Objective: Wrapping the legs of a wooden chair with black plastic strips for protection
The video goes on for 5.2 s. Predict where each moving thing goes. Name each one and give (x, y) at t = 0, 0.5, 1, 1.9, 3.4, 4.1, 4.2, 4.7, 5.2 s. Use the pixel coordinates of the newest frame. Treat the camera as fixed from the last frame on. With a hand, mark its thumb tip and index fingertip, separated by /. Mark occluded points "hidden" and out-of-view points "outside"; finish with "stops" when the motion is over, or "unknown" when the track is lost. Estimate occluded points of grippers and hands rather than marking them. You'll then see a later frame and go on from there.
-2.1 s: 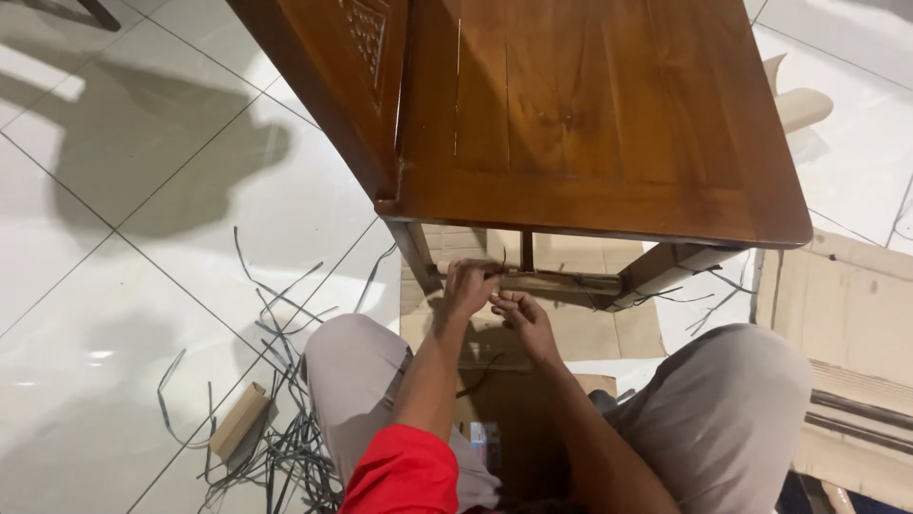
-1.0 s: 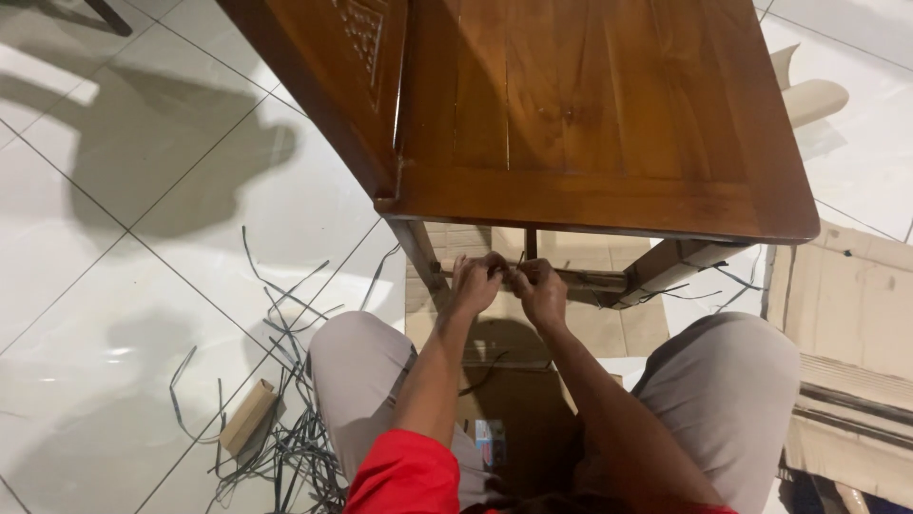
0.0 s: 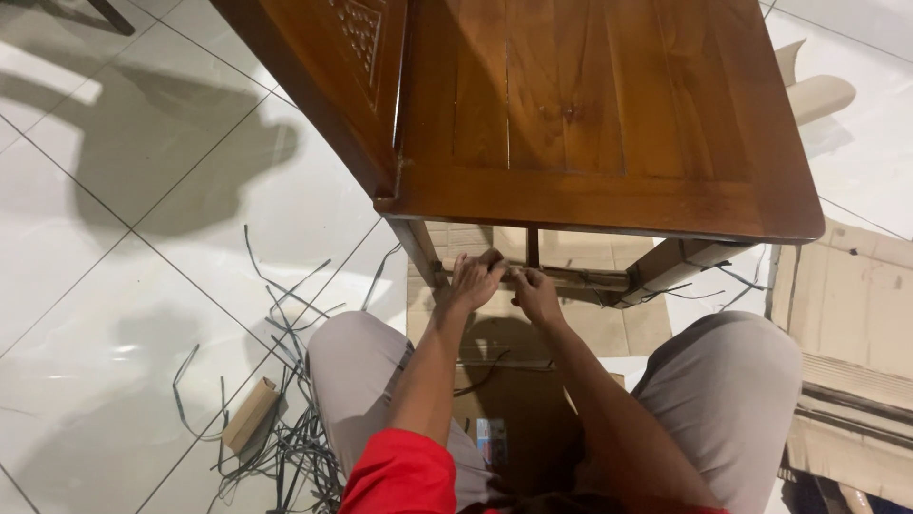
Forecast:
left hand: (506, 266)/(505, 268) (513, 271)/(507, 270) (504, 263)/(501, 267) (500, 246)/(498, 251) (505, 268)/(504, 264) (514, 263)/(509, 270) (515, 266)/(508, 269) stops
right hand: (512, 268)/(511, 282) (514, 269)/(513, 279) (513, 285)/(514, 292) (510, 302)/(509, 297) (508, 308)/(504, 297) (519, 284)/(513, 271) (516, 284)/(512, 273) (515, 274)/(515, 271) (517, 270)/(521, 269)

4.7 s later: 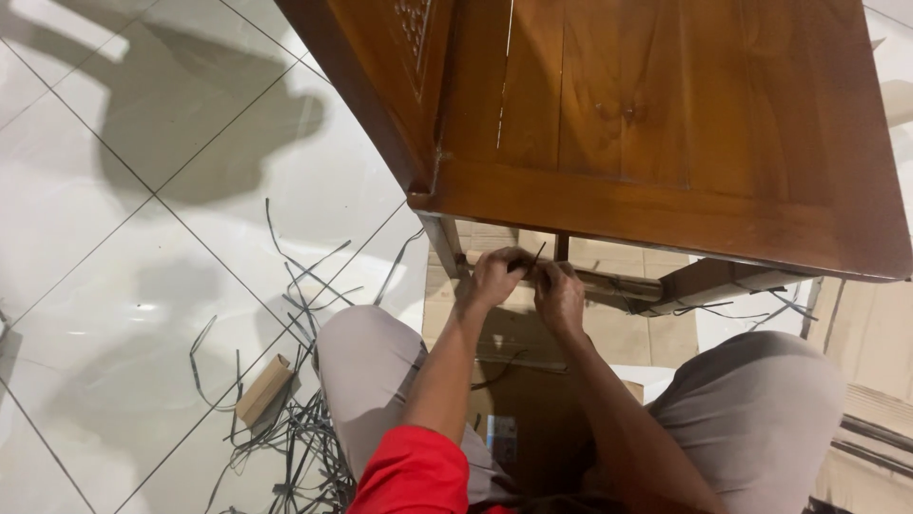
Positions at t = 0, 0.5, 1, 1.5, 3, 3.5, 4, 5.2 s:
black plastic strip: (535, 261) (538, 264) (533, 266) (532, 266) (531, 268) (530, 268) (529, 273) (527, 282)
right hand: (537, 273)/(536, 270) (539, 269)/(542, 268) (539, 272)/(540, 270) (537, 274)/(537, 269) (535, 275)/(536, 274) (534, 277)/(535, 275) (535, 291)/(541, 295) (528, 306)/(531, 314)

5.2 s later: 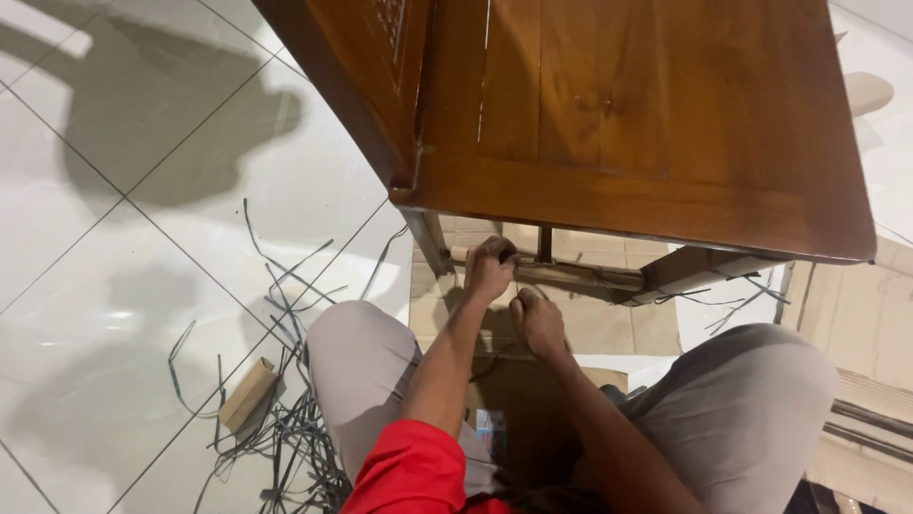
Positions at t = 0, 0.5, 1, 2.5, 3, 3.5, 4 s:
black plastic strip: (515, 274) (520, 272) (539, 278) stops
black plastic strip: hidden hidden hidden (434, 352) (451, 336) (483, 345) (520, 308)
left hand: (520, 257)/(515, 256) (508, 257)/(509, 255) (432, 295)/(434, 291) (364, 355)/(363, 348) (450, 347)/(446, 340) (464, 347)/(460, 352) (496, 268)/(502, 257)
right hand: (517, 298)/(520, 307) (513, 323)/(513, 323) (484, 326)/(488, 337) (461, 353)/(465, 351) (454, 319)/(449, 322) (491, 293)/(491, 296) (527, 293)/(519, 295)

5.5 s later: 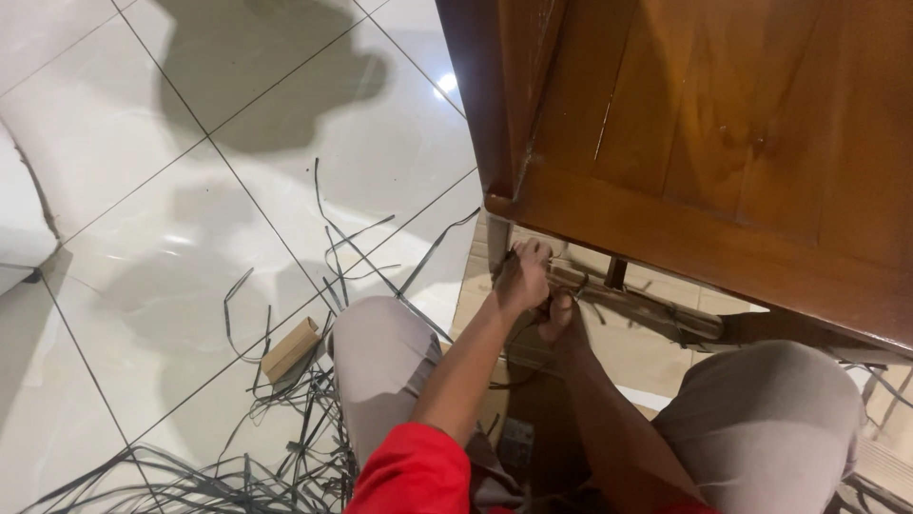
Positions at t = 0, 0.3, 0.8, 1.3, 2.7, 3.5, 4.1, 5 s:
black plastic strip: (548, 286) (555, 282) (549, 280) (555, 264) (557, 261) (554, 263) (553, 258) (545, 269)
left hand: (546, 275)/(545, 264) (559, 262)/(545, 269) (558, 258)/(551, 263) (555, 259)/(552, 265) (546, 264)/(553, 258) (552, 258)/(548, 270) (552, 253)/(547, 264) (548, 260)/(550, 267)
right hand: (554, 291)/(543, 293) (554, 291)/(545, 295) (539, 316)/(539, 311) (550, 287)/(545, 285) (539, 310)/(539, 304) (557, 287)/(543, 283) (555, 288)/(547, 278) (530, 307)/(532, 308)

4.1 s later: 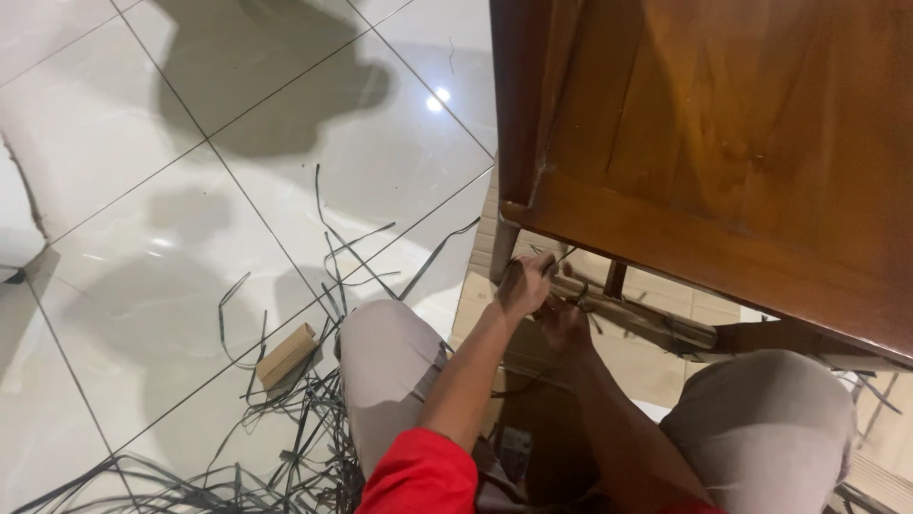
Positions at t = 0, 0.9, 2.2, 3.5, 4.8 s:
black plastic strip: (555, 267) (547, 278) (565, 278) (555, 277) (547, 286)
right hand: (555, 297)/(548, 286) (531, 315)/(533, 316) (568, 284)/(579, 284) (556, 282)/(558, 284) (551, 300)/(551, 300)

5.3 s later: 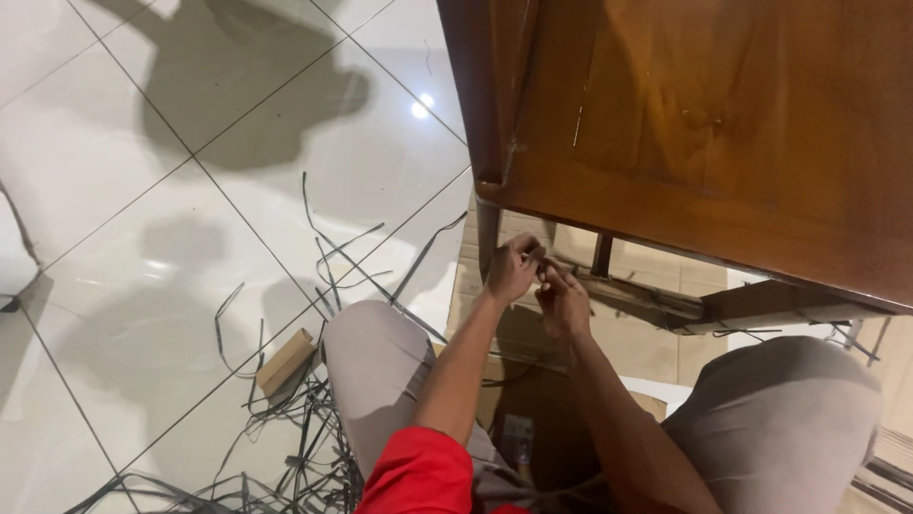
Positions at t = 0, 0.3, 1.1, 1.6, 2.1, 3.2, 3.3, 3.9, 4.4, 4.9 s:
left hand: (546, 249)/(543, 259) (543, 250)/(544, 260) (536, 264)/(541, 259) stops

